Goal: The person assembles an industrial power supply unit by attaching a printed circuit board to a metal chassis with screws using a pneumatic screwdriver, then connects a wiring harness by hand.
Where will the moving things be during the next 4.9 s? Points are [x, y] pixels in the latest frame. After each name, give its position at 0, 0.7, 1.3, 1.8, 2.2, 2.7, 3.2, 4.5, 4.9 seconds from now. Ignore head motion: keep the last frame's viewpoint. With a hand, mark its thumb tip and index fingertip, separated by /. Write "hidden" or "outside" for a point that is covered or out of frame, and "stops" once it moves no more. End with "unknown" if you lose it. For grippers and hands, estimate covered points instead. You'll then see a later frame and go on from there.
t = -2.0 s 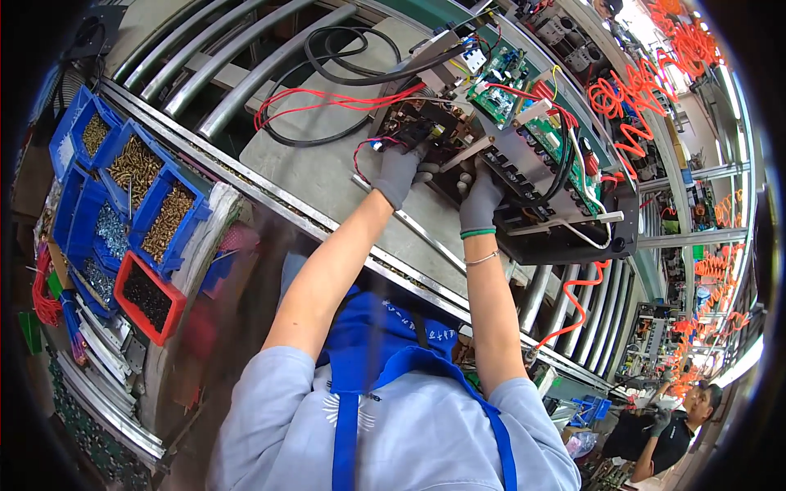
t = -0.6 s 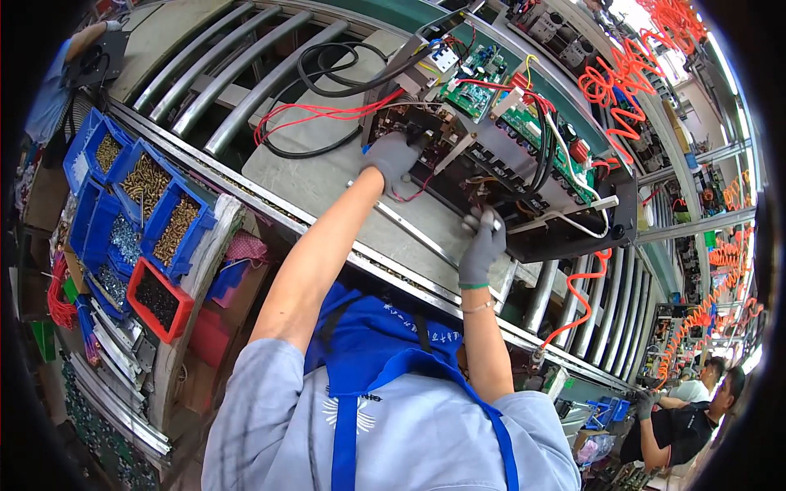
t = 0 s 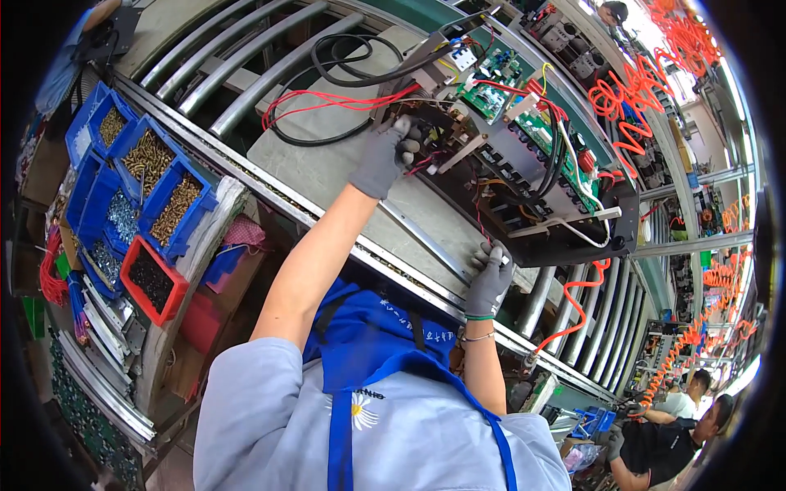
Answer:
red and black twisted wire with white connector: [480, 221] [521, 231] [544, 254] [480, 266] [468, 264] [497, 273] [586, 259] [570, 232] [569, 232]
short black wire: hidden hidden hidden [383, 155] [388, 155] [406, 167] [431, 186] stops
left hand: [405, 123]/[410, 124] [424, 167]/[425, 135] [427, 139]/[415, 115] [398, 148]/[385, 151] [389, 140]/[381, 163] [421, 142]/[409, 124] [608, 269]/[603, 265] [571, 172]/[566, 154] [572, 176]/[563, 156]
right hand: [498, 248]/[494, 242] [567, 287]/[563, 276] [608, 341]/[606, 326] [573, 303]/[565, 293] [568, 289]/[558, 278] [586, 318]/[581, 304] [617, 282]/[622, 263] [602, 183]/[604, 182] [600, 186]/[604, 188]

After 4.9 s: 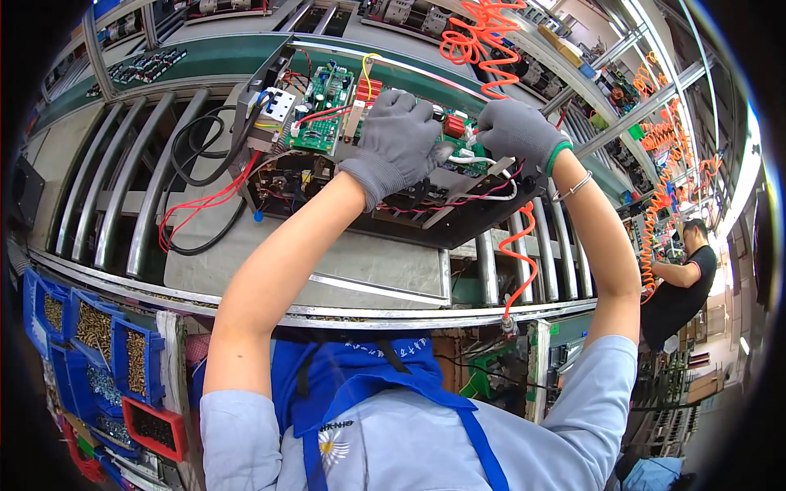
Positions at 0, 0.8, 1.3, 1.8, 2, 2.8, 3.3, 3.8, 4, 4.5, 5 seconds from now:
red and black twisted wire with white connector: [476, 198] [471, 200] [474, 200] [477, 200] [477, 203] [468, 224] stops
long silver metal bar: [356, 286] [356, 286] [356, 286] [356, 286] [356, 286] [356, 286] [356, 286] [348, 283] [350, 294] [379, 289] [268, 172]
left hand: [447, 150]/[428, 136] [449, 150]/[428, 135] [451, 150]/[430, 134] [447, 150]/[435, 131] [407, 164]/[404, 137] [251, 186]/[244, 191] [245, 244]/[225, 221] [317, 281]/[321, 266] [324, 293]/[327, 284] [331, 319]/[333, 300] [226, 305]/[215, 289]
right hand: [484, 140]/[491, 139] [485, 137]/[493, 136] [485, 138]/[492, 136] [484, 138]/[490, 137] [480, 136]/[485, 134] [533, 165]/[546, 151] [534, 151]/[536, 142] [399, 306]/[399, 288] [393, 313]/[395, 289] [476, 307]/[496, 269] [430, 182]/[452, 150]

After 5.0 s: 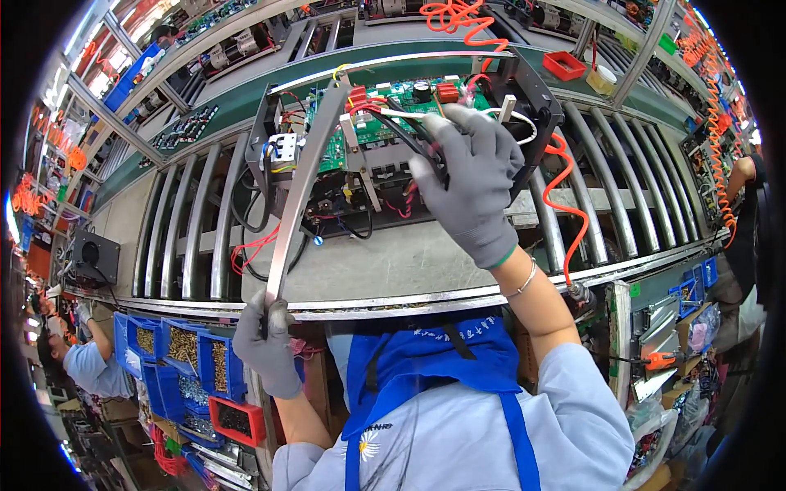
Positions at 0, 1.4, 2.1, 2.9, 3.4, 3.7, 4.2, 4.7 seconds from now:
long silver metal bar: [301, 190] [409, 122] [399, 96] [391, 100] [394, 100] [395, 105] [399, 108] [380, 104]
left hand: [278, 305]/[269, 294] [375, 144]/[369, 123] [391, 101]/[380, 92] [382, 111]/[375, 92] [439, 174]/[426, 121] [441, 178]/[427, 124] [427, 171]/[415, 124] [397, 128]/[385, 96]
right hand: [425, 160]/[432, 123] [399, 154]/[418, 107] [411, 160]/[429, 111] [426, 105]/[423, 84] [428, 99]/[424, 79] [428, 106]/[423, 89] [419, 109]/[415, 90] [402, 79]/[401, 58]

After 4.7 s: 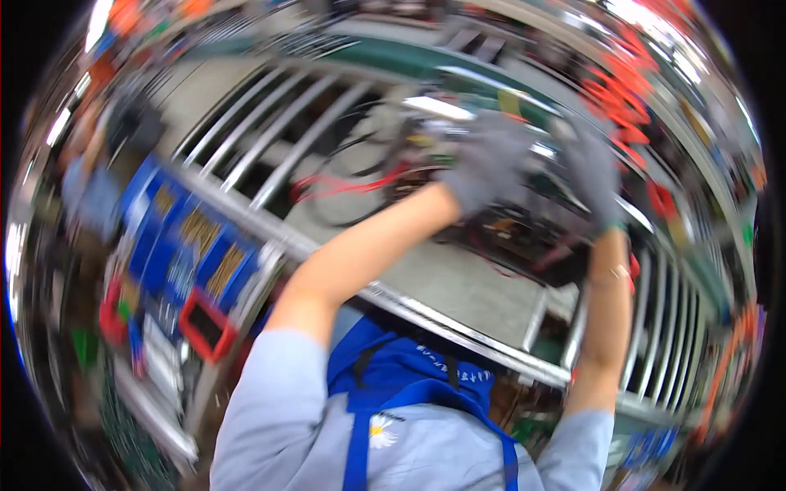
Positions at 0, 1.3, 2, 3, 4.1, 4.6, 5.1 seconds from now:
left hand: [533, 172]/[540, 139] [198, 222]/[200, 220] [166, 200]/[175, 199] [570, 89]/[567, 101] [607, 205]/[594, 177] [611, 208]/[596, 179] [620, 215]/[627, 202]
right hand: [558, 135]/[564, 116] [541, 113]/[554, 96] [564, 103]/[565, 95] [572, 114]/[574, 106] [629, 232]/[630, 223] stops

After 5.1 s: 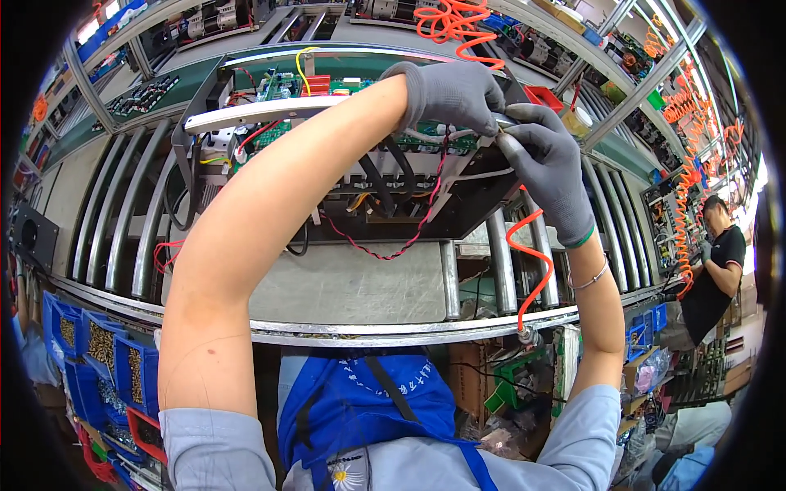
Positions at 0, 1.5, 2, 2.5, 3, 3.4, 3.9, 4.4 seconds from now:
long silver metal bar: [344, 104] [362, 108] [363, 108] [365, 101] stops
left hand: [490, 131]/[495, 113] [477, 139]/[491, 128] [461, 50]/[478, 50] [385, 181]/[384, 158] [303, 179]/[276, 90] [288, 157]/[298, 91] [276, 153]/[290, 88] [275, 249]/[260, 204]
right hand: [505, 142]/[505, 134] [494, 136]/[509, 115] [489, 126]/[501, 113] [389, 223]/[396, 202] [314, 142]/[327, 134] [305, 128]/[327, 129] [308, 150]/[325, 109] [517, 352]/[553, 332]

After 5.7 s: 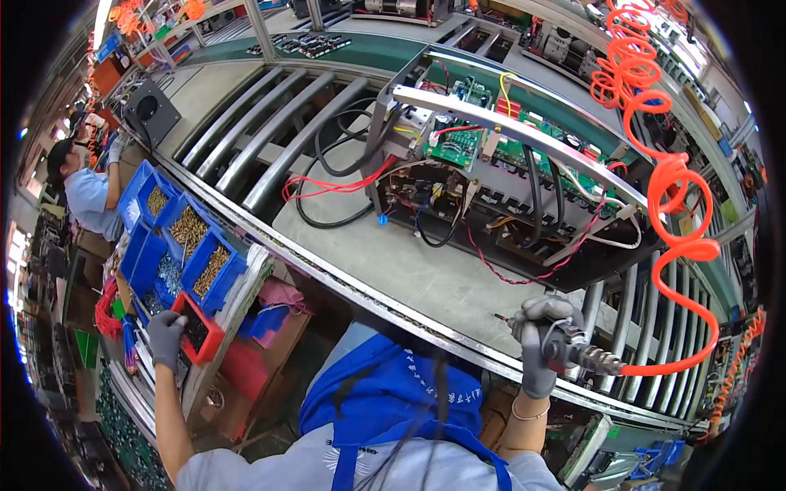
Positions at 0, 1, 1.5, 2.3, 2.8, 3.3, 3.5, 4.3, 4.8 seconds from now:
long silver metal bar: [531, 134] [531, 134] [531, 134] [531, 134] [531, 134] [531, 134] [531, 134] [534, 155] [531, 151]
pneumatic screwdriver: [562, 345] [629, 423] [649, 416] [727, 346] hidden outside outside outside outside
yellow wire: [504, 88] [504, 88] [504, 88] [507, 76] [449, 120] [455, 125] [462, 127] [436, 138] [436, 138]
small black screw: hidden [497, 310] [561, 271] [608, 154] [495, 97] [381, 69] [383, 66] [405, 62] hidden
left hand: [181, 317]/[181, 319] [491, 290]/[503, 305] [531, 255]/[526, 304] [523, 18]/[509, 24] [423, 96]/[423, 114] [429, 104]/[423, 123] [431, 110]/[417, 126] [416, 122]/[409, 81] [418, 117]/[411, 77]
right hand: [527, 325]/[549, 308] [600, 440]/[642, 411] [641, 445]/[676, 420] [708, 420]/[729, 384] [644, 106]/[663, 31] [567, 58]/outside [542, 42]/outside outside outside

